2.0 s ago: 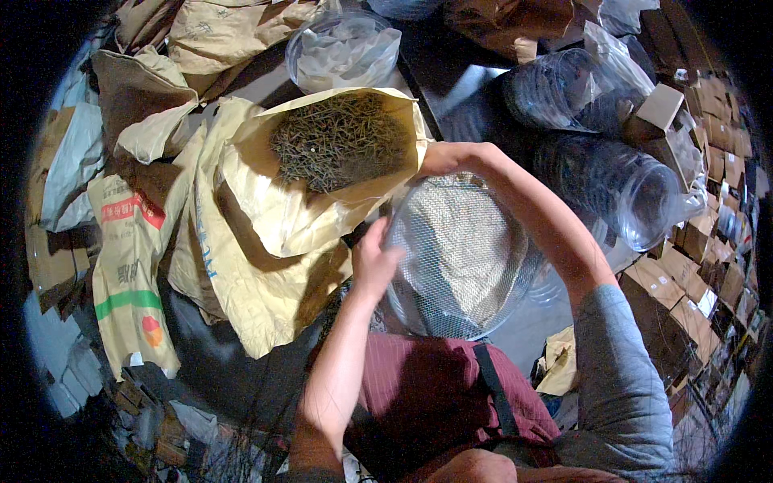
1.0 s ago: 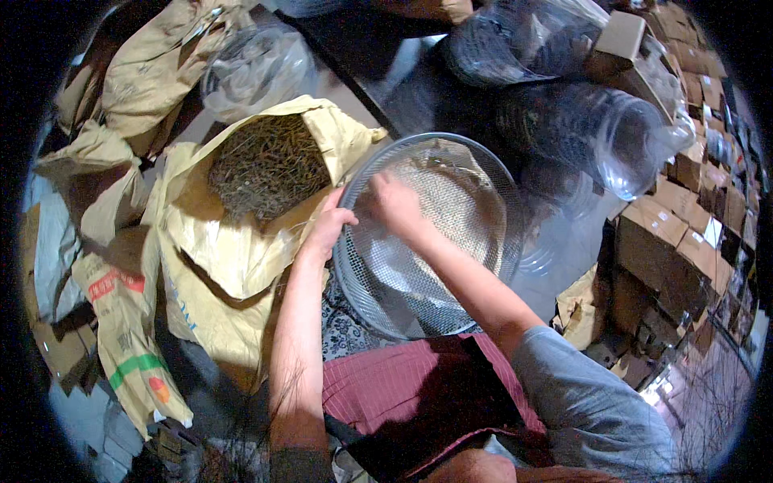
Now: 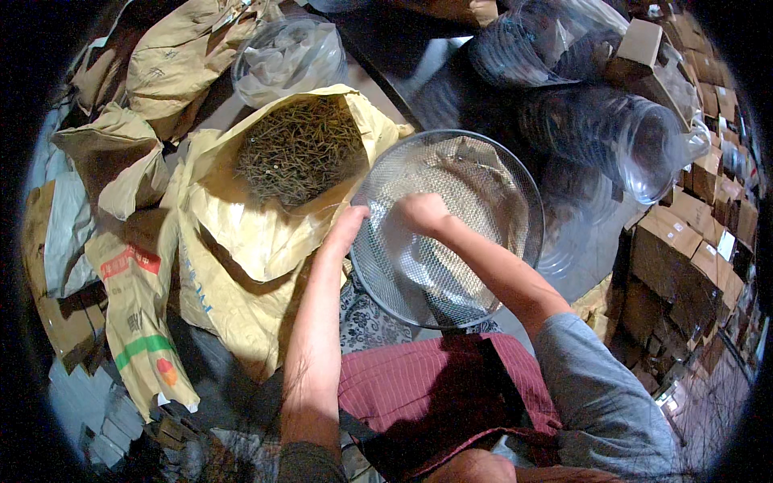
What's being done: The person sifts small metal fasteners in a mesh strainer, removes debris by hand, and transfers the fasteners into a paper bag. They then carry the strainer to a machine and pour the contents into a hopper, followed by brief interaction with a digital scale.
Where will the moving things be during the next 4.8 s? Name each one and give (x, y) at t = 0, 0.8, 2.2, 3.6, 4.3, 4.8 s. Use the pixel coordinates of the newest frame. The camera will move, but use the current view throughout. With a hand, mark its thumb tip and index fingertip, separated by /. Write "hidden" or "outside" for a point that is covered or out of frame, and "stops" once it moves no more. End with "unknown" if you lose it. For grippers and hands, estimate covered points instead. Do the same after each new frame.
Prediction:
round metal mesh strainer: (447, 229) (451, 241) (462, 238) (453, 237) stops
left hand: (370, 213)/(365, 185) (379, 167)/(389, 174) (412, 169)/(418, 174) (423, 154)/(431, 161) (436, 150)/(448, 150) (432, 150)/(441, 153)
right hand: (403, 216)/(407, 209) (452, 151)/(454, 134) (419, 194)/(425, 189) (433, 171)/(439, 169) (461, 188)/(457, 183) (448, 170)/(455, 168)

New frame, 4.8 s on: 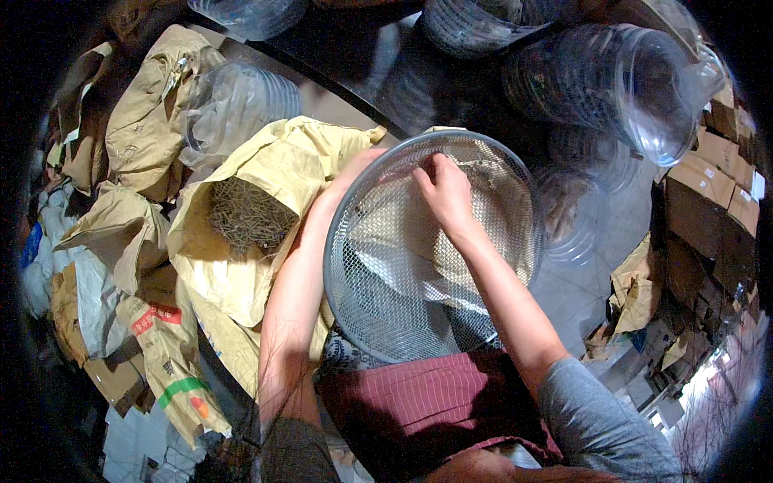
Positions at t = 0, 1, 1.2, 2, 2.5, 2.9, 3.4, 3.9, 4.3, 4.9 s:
left hand: (396, 155)/(409, 154) (395, 158)/(411, 158) (395, 158)/(417, 153) (374, 155)/(392, 154) (392, 154)/(409, 150) (401, 149)/(418, 144) (390, 171)/(409, 163) (388, 166)/(405, 163) (380, 176)/(398, 169) (377, 166)/(394, 163)
right hand: (418, 173)/(429, 167) (418, 169)/(425, 166) (424, 176)/(425, 166) (464, 179)/(466, 178) (414, 173)/(429, 169) (414, 169)/(424, 165) (339, 268)/(324, 244) (443, 248)/(450, 246) (369, 236)/(358, 209) (441, 161)/(434, 167)

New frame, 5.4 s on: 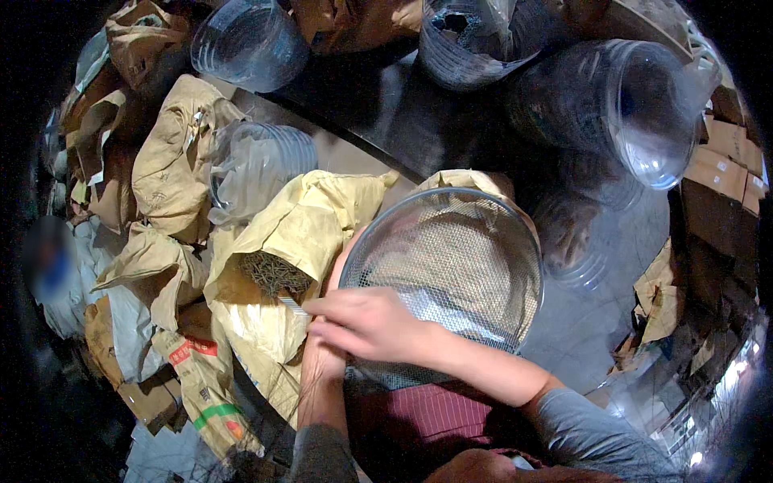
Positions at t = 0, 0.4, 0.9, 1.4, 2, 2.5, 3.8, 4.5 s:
round metal mesh strainer: (442, 283) (428, 291) (434, 245) (434, 245) (434, 245) (434, 245) (425, 263) (593, 334)
yellow paper sack of metal fasteners: (290, 250) (290, 250) (270, 269) (283, 277) (256, 253) (277, 273) (271, 238) (271, 238)
left hand: (365, 240)/(383, 233) (352, 246)/(370, 239) (378, 318)/(349, 302) (357, 341)/(345, 333) (373, 321)/(365, 322) (274, 346)/(300, 357) (209, 355)/(211, 349) (423, 304)/(423, 302)
right hand: (319, 335)/(317, 319) (377, 216)/(378, 196) (369, 177)/(381, 176) (318, 177)/(327, 170) (239, 261)/(217, 243) (327, 272)/(341, 256) (508, 299)/(514, 281) (605, 407)/(607, 401)

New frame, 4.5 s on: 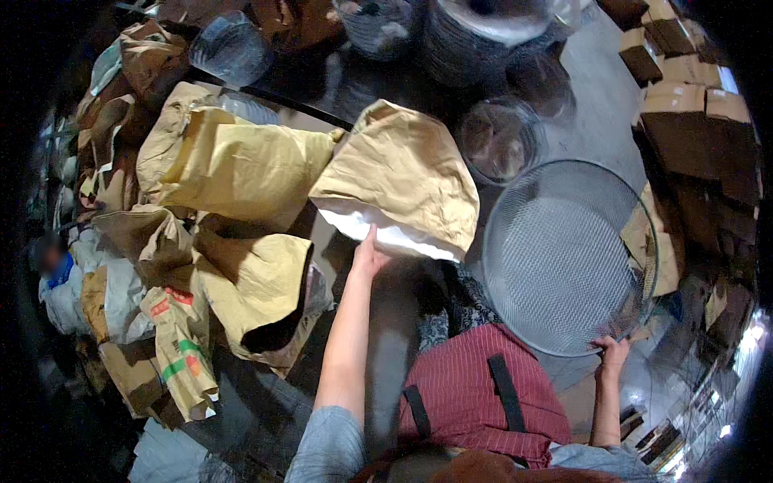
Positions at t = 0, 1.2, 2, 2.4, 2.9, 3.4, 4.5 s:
round metal mesh strainer: (570, 257) hidden hidden hidden (478, 211) stops
tan paper sack with white lining: (396, 184) (408, 225) (368, 189) (407, 216) (424, 220) (404, 210) (414, 223)
left hand: (374, 226)/(379, 233) (452, 321)/(449, 312) (294, 196)/(307, 189) (445, 338)/(438, 322) (429, 262)/(424, 265) (392, 204)/(393, 217) (345, 236)/(357, 235)
right hand: (603, 336)/(605, 330) (476, 245)/(459, 210) (412, 160)/(402, 160) (463, 313)/(463, 309) (491, 279)/(489, 275) (422, 213)/(427, 211) (465, 192)/(463, 188)

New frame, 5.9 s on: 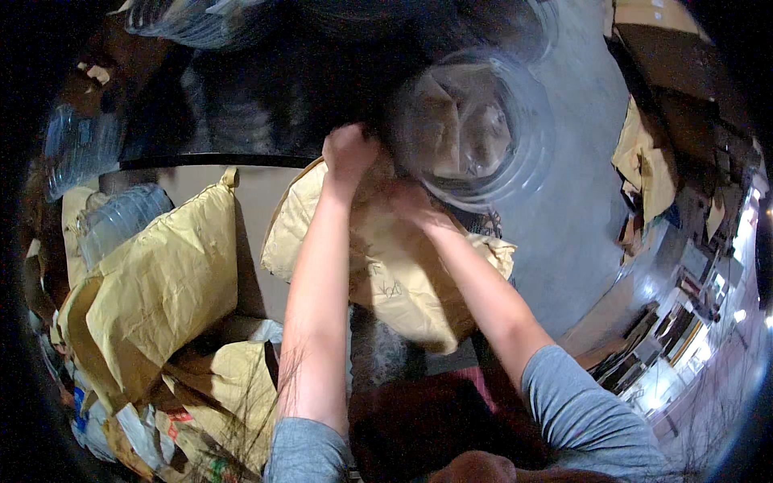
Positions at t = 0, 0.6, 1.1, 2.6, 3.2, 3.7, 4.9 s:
tan paper sack with white lining: (384, 254) (386, 263) (369, 240) (374, 225) (370, 237) (383, 232) (369, 232)
left hand: (371, 132)/(362, 134) (319, 245)/(317, 251) (313, 295)/(320, 288) (346, 277)/(365, 260) (334, 297)/(345, 278) (385, 301)/(388, 295) (327, 325)/(339, 312)
right hand: (394, 189)/(396, 189) (361, 287)/(367, 290) (421, 182)/(416, 178) (427, 183)/(413, 192) (408, 185)/(398, 193) (375, 233)/(389, 237) (396, 260)/(372, 255)

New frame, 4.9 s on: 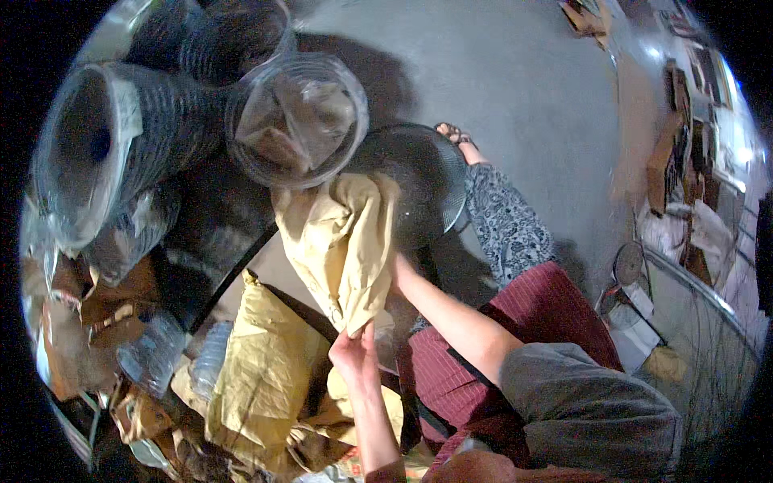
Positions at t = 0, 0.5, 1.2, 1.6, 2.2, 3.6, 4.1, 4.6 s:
tan paper sack with white lining: (338, 244) (343, 250) (348, 248) (346, 252) (354, 252) (381, 250) (229, 335) (212, 315)
left hand: (348, 327)/(354, 312) (331, 341)/(333, 340) (339, 342)/(347, 335) (331, 300)/(319, 311) (379, 200)/(360, 210) (345, 252)/(345, 239) (353, 403)/(355, 392) (378, 299)/(382, 294)
right hand: (380, 241)/(367, 250) (392, 242)/(383, 242) (386, 229)/(377, 230) (369, 261)/(366, 266) (384, 260)/(400, 285) (427, 257)/(447, 269) outside/(296, 472) (366, 282)/(355, 273)

